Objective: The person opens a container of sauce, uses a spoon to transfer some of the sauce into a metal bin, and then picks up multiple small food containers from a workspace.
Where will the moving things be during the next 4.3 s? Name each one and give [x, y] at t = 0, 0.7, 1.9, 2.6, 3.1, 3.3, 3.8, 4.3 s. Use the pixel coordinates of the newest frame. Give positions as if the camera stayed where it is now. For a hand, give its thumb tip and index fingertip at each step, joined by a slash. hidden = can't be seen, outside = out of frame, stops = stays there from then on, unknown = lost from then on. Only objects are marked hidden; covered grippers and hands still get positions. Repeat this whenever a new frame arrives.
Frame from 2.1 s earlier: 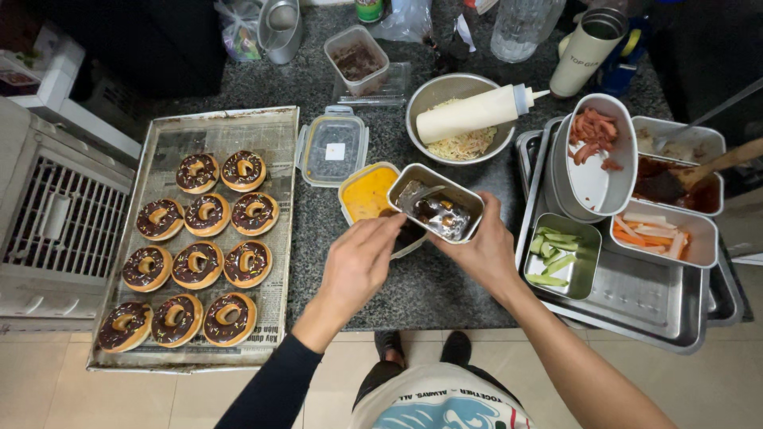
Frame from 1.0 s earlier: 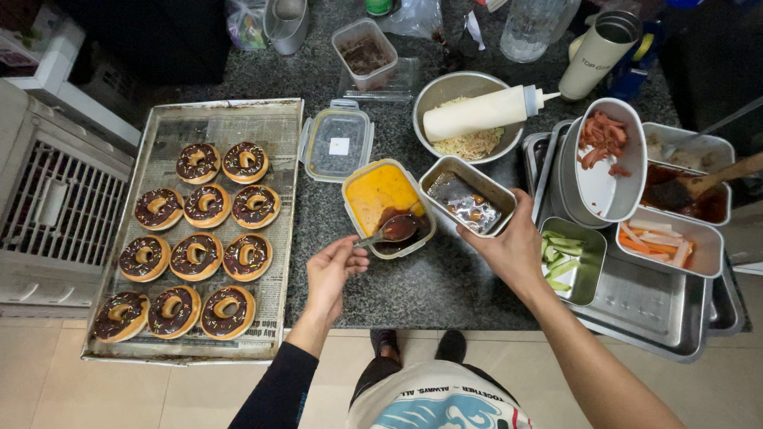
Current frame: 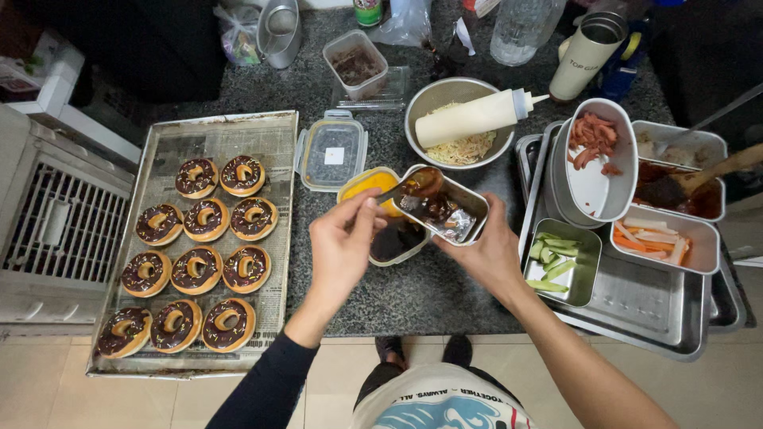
small rectangular metal sauce bin: [442, 206] [448, 206] [460, 203] [440, 210] [433, 211] [437, 210] [457, 206] [458, 206]
metal spoon: [405, 188] [379, 192] [375, 236] [398, 197] [419, 211] [402, 202] [377, 245] [375, 241]
left hand: [372, 203]/[379, 192] [349, 222]/[353, 208] [334, 249]/[344, 242] [359, 205]/[368, 197] [395, 250]/[404, 226] [372, 235]/[375, 218] [356, 259]/[362, 251] [335, 255]/[344, 248]
right hand: [436, 239]/[481, 194] [444, 239]/[491, 194] [456, 235]/[508, 193] [434, 242]/[479, 197] [429, 246]/[473, 199] [433, 243]/[478, 200] [454, 239]/[503, 195] [455, 240]/[505, 196]

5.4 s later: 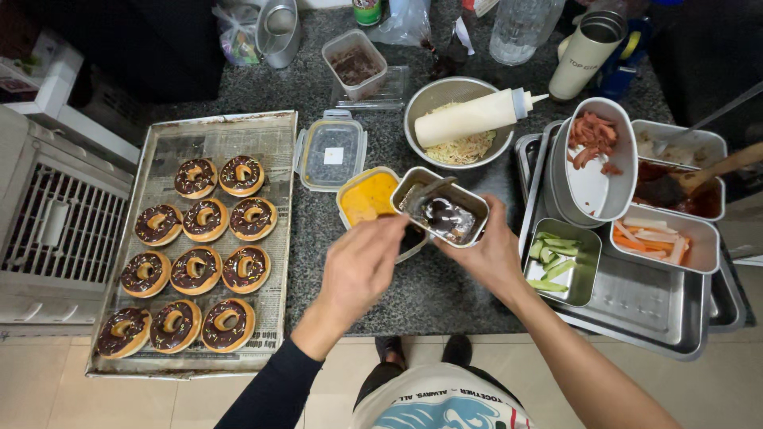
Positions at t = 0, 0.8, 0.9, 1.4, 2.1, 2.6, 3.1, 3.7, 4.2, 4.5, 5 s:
small rectangular metal sauce bin: [440, 207] [456, 203] [457, 203] [457, 203] [445, 205] [437, 207] [446, 203] [455, 203] [458, 202] [453, 202] [441, 207]
metal spoon: [426, 195] [367, 233] [374, 239] [377, 240] [377, 186] [415, 180] [364, 189] [378, 243] [368, 231] [363, 198] [409, 186]
left hand: [396, 239]/[402, 217] [343, 247]/[346, 238] [351, 251]/[356, 243] [339, 253]/[349, 247] [321, 197]/[336, 191] [380, 231]/[385, 205] [335, 224]/[339, 209] [350, 252]/[360, 247] [325, 244]/[336, 236] [310, 211]/[325, 203] [374, 209]/[379, 194]
right hand: [437, 241]/[481, 195] [454, 237]/[501, 193] [455, 237]/[500, 193] [454, 237]/[503, 193] [441, 238]/[487, 193] [430, 240]/[475, 193] [443, 238]/[490, 190] [452, 236]/[502, 192] [453, 235]/[504, 193] [449, 234]/[498, 191] [436, 239]/[481, 197]

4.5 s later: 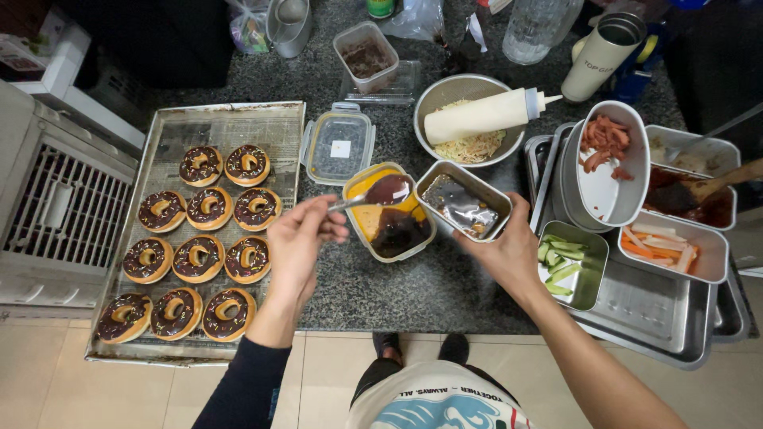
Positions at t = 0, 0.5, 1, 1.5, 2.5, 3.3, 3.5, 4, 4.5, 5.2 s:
small rectangular metal sauce bin: [464, 201] [451, 206] [450, 209] [461, 204] [466, 203] [450, 208] [448, 209] [464, 205] [469, 205] [462, 205]
metal spoon: [373, 194] [423, 184] [419, 197] [381, 240] [370, 198] [443, 198] [433, 205] [374, 232] [388, 239] [368, 195]
left hand: [319, 205]/[334, 198] [387, 206]/[392, 191] [386, 226]/[393, 210] [356, 251]/[361, 242] [319, 210]/[333, 203] [410, 242]/[420, 217] [405, 241]/[413, 219] [348, 248]/[353, 239] [348, 251]/[359, 246] [310, 204]/[326, 198]
right hand: [458, 234]/[510, 193] [445, 239]/[493, 198] [445, 241]/[491, 201] [456, 238]/[509, 196] [457, 237]/[513, 197] [443, 241]/[492, 199] [443, 243]/[492, 200] [458, 238]/[512, 197] [462, 239]/[518, 200] [455, 240]/[511, 198]

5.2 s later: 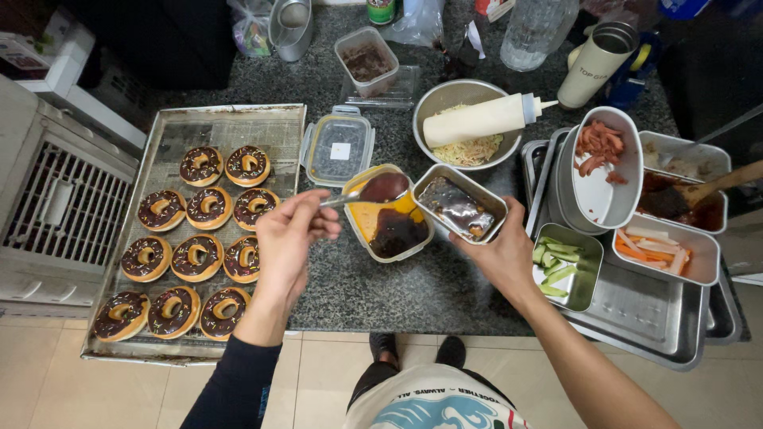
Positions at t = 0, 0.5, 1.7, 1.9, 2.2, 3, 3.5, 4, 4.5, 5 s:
metal spoon: [368, 192] [416, 182] [382, 244] [385, 242] [385, 236] [386, 179] [431, 178] [396, 178] [380, 238] [383, 238]
left hand: [311, 200]/[327, 195] [379, 198]/[385, 187] [360, 251]/[367, 245] [358, 249]/[367, 245] [346, 245]/[357, 241] [328, 186]/[344, 180] [392, 216]/[400, 197] [358, 210]/[364, 197] [354, 248]/[359, 241] [345, 246]/[355, 241]
right hand: [453, 238]/[508, 197] [443, 241]/[493, 198] [461, 239]/[512, 198] [459, 240]/[513, 200] [462, 237]/[516, 198] [445, 240]/[498, 196] [443, 240]/[489, 200] [446, 237]/[495, 195] [458, 235]/[510, 197] [459, 236]/[511, 198]

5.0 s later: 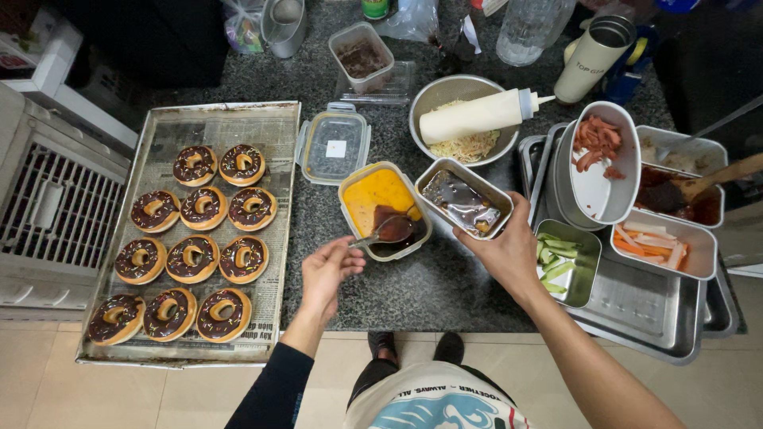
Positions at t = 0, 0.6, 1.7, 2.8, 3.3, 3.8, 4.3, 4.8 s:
small rectangular metal sauce bin: [464, 199] [464, 199] [445, 203] [465, 199] [464, 201] [452, 203] stops
metal spoon: [381, 235] [361, 213] [436, 195] [386, 239] [364, 227] [379, 175] [437, 185] [388, 177]
left hand: [343, 244]/[353, 238] [314, 223]/[327, 218] [407, 233]/[418, 208] [348, 246]/[359, 242] [321, 236]/[333, 232] [317, 183]/[334, 178] [399, 232]/[408, 207] [348, 217]/[353, 200]
right hand: [458, 232]/[510, 194] [458, 231]/[510, 195] [440, 235]/[487, 197] [458, 232]/[511, 193] [457, 232]/[508, 195] [445, 236]/[498, 194] stops

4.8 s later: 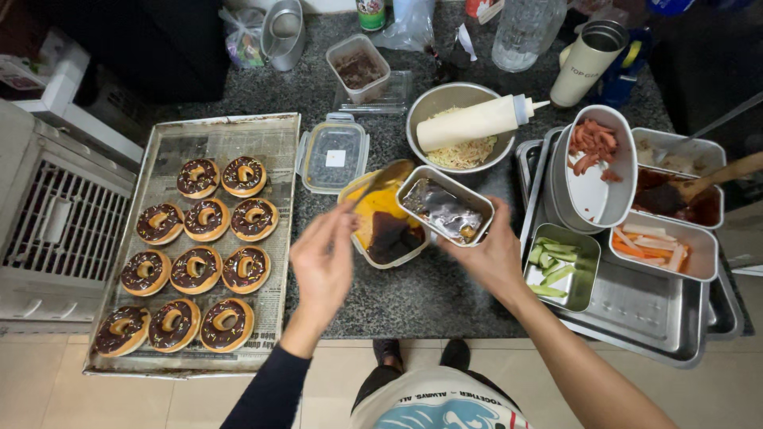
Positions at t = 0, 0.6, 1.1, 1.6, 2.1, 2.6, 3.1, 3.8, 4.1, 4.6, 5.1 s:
small rectangular metal sauce bin: [446, 206] [458, 204] [458, 204] [454, 207] [438, 215] [431, 228] [431, 230] [432, 231] [430, 231] [460, 204] [463, 205]
metal spoon: [381, 181] [380, 249] [375, 238] [358, 198] [408, 191] [407, 220] [410, 206] [409, 203] [405, 200] [367, 203] [379, 246]
left hand: [344, 221]/[349, 204] [359, 253]/[367, 249] [335, 248]/[344, 244] [306, 207]/[320, 202] [377, 210]/[382, 197] [382, 250]/[389, 233] [367, 215]/[377, 209] [366, 213]/[377, 209] [358, 211]/[368, 204] [321, 216]/[333, 209] [354, 252]/[360, 246]
right hand: [441, 241]/[488, 197] [453, 237]/[503, 198] [453, 237]/[503, 199] [448, 240]/[499, 199] [434, 245]/[480, 203] [431, 260]/[471, 218] [427, 262]/[469, 214] [465, 238]/[456, 215] [466, 238]/[457, 218] [490, 223]/[485, 204] [495, 224]/[489, 209]

